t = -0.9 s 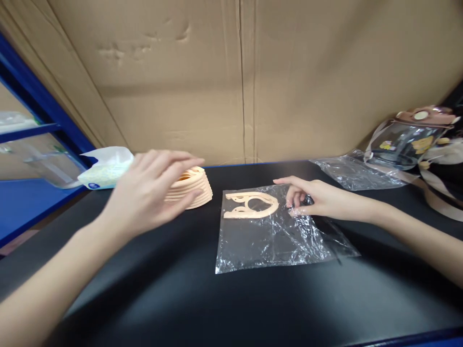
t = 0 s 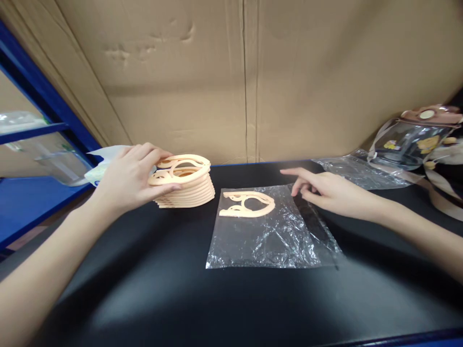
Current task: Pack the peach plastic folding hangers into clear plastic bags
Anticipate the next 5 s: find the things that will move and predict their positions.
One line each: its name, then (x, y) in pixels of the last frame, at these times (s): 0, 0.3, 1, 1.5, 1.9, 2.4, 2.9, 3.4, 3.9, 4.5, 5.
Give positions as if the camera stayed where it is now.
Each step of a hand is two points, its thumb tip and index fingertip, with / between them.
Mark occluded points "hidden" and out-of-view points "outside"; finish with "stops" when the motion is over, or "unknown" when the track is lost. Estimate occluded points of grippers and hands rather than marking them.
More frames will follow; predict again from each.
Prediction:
peach folding hanger: (178, 169) (232, 203) (250, 214) (250, 214) (259, 222) (261, 222) (258, 221) (286, 197) (323, 202) (311, 215) (310, 226)
left hand: (185, 184)/(173, 161) (239, 236)/(221, 179) (248, 247)/(244, 181) (249, 242)/(244, 191) (258, 252)/(251, 196) (256, 252)/(250, 193) (256, 249)/(252, 200) (247, 232)/(250, 194) (228, 224)/(243, 224) (231, 228)/(249, 219) (234, 231)/(251, 215)
right hand: (297, 193)/(280, 175) (279, 201)/(274, 208) (278, 213)/(278, 224) (277, 220)/(271, 208) (272, 215)/(268, 215) (270, 214)/(280, 226) (272, 250)/(260, 193) (292, 218)/(280, 172) (340, 216)/(303, 182) (328, 223)/(294, 192) (331, 245)/(293, 206)

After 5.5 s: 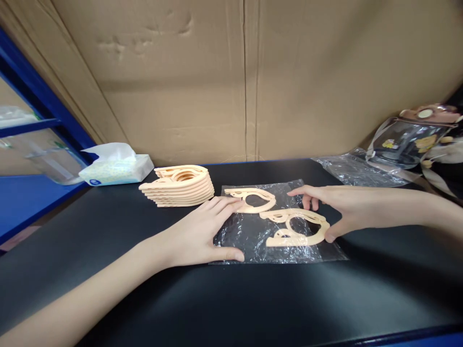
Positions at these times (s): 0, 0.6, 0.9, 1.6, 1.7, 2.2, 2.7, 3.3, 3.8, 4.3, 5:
peach folding hanger: (297, 227) (266, 232) (251, 234) stops
peach folding hanger: (176, 175) (176, 175) (176, 175) (176, 175) (176, 175) (176, 175) (176, 175) (176, 175) (176, 175) (176, 175) (240, 214)
left hand: (245, 258)/(249, 204) (245, 255)/(248, 208) (245, 257)/(248, 207) (243, 254)/(251, 214) (243, 254)/(251, 214) (245, 254)/(252, 209) (199, 187)/(207, 182) (223, 224)/(241, 229) (221, 207)/(231, 204) (181, 186)/(179, 166) (253, 243)/(236, 195)
right hand: (322, 236)/(289, 197) (299, 235)/(271, 198) (285, 239)/(266, 200) (286, 211)/(275, 185) (288, 206)/(277, 184) (286, 210)/(275, 187) (288, 215)/(275, 189) (287, 214)/(274, 190) (286, 215)/(273, 190) (287, 216)/(273, 190) (281, 201)/(280, 213)

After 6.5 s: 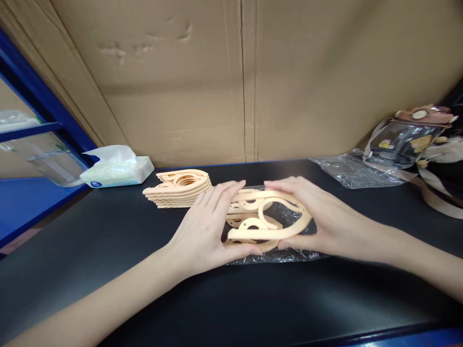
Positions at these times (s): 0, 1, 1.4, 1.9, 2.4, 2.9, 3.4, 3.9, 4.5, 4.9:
peach folding hanger: (268, 216) (276, 200) (264, 200) (251, 200) stops
peach folding hanger: (178, 180) (178, 180) (178, 180) (178, 180) (178, 180) (178, 180) (178, 180) (180, 179) (190, 174) (257, 216)
left hand: (261, 251)/(245, 186) (231, 211)/(240, 196) (217, 208)/(220, 210) (219, 209)/(227, 211) (220, 211)/(223, 212) (221, 210)/(225, 209) (205, 185)/(202, 162) (184, 196)/(181, 166) (199, 189)/(189, 155) (259, 240)/(257, 191)
right hand: (278, 243)/(262, 187) (286, 218)/(274, 172) (284, 212)/(273, 173) (271, 213)/(264, 182) (273, 209)/(267, 178) (271, 207)/(266, 182) (278, 208)/(271, 177) (296, 190)/(288, 167) (297, 175)/(293, 160) (273, 210)/(266, 215)

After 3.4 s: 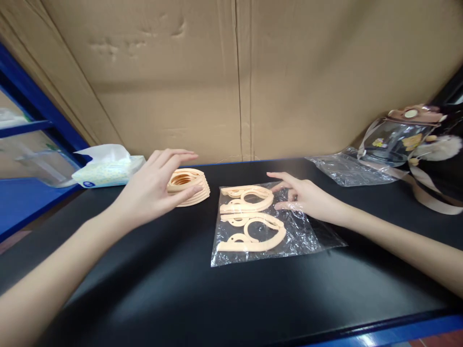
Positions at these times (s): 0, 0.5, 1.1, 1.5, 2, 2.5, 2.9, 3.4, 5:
peach folding hanger: (176, 179) (174, 179) (184, 173) (251, 214) (266, 218) (258, 205) (258, 206) (262, 205) (283, 225)
left hand: (200, 184)/(197, 162) (179, 196)/(176, 165) (194, 188)/(184, 154) (254, 239)/(252, 189) (263, 270)/(256, 188) (243, 227)/(245, 188) (237, 226)/(244, 191) (242, 229)/(244, 188) (219, 249)/(233, 206)
right hand: (274, 207)/(266, 176) (291, 189)/(283, 166) (291, 174)/(288, 159) (267, 208)/(261, 214) (271, 198)/(268, 206) (273, 197)/(268, 204) (272, 197)/(267, 205) (271, 215)/(266, 181) (306, 239)/(271, 189)

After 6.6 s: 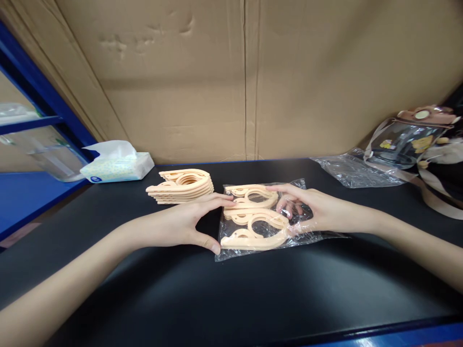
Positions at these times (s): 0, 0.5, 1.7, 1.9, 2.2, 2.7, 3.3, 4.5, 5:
peach folding hanger: (179, 179) (179, 179) (240, 207) (256, 220) (258, 215) (259, 208) (264, 213) (292, 202) (270, 205)
left hand: (222, 251)/(238, 203) (205, 186)/(203, 168) (256, 240)/(236, 180) (268, 259)/(252, 185) (257, 252)/(254, 181) (246, 231)/(246, 182) (256, 234)/(251, 189) (225, 209)/(237, 198) (224, 209)/(228, 199)
right hand: (289, 236)/(266, 191) (299, 190)/(287, 169) (282, 209)/(273, 210) (278, 215)/(284, 231) (280, 216)/(276, 223) (280, 207)/(282, 218) (277, 240)/(264, 189) (306, 220)/(283, 166) (298, 218)/(278, 169)

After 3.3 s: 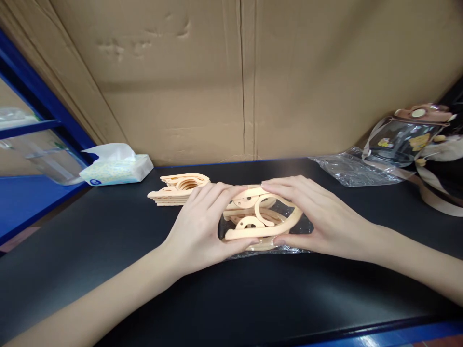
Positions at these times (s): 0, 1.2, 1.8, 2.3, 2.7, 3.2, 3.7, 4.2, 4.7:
peach folding hanger: (263, 213) (291, 202) (269, 206) (255, 208) (261, 207) stops
left hand: (256, 235)/(250, 190) (225, 210)/(236, 199) (223, 210)/(228, 200) (224, 207)/(229, 205) (224, 204)/(230, 192) (303, 245)/(294, 212) (312, 266)/(303, 223) (305, 244)/(323, 237) (308, 241)/(323, 234)
right hand: (276, 240)/(263, 190) (305, 219)/(282, 166) (297, 217)/(276, 170) (284, 214)/(271, 175) (292, 201)/(281, 171) (299, 186)/(291, 166) (296, 175)/(286, 157) (288, 185)/(279, 166) (275, 195)/(269, 174)

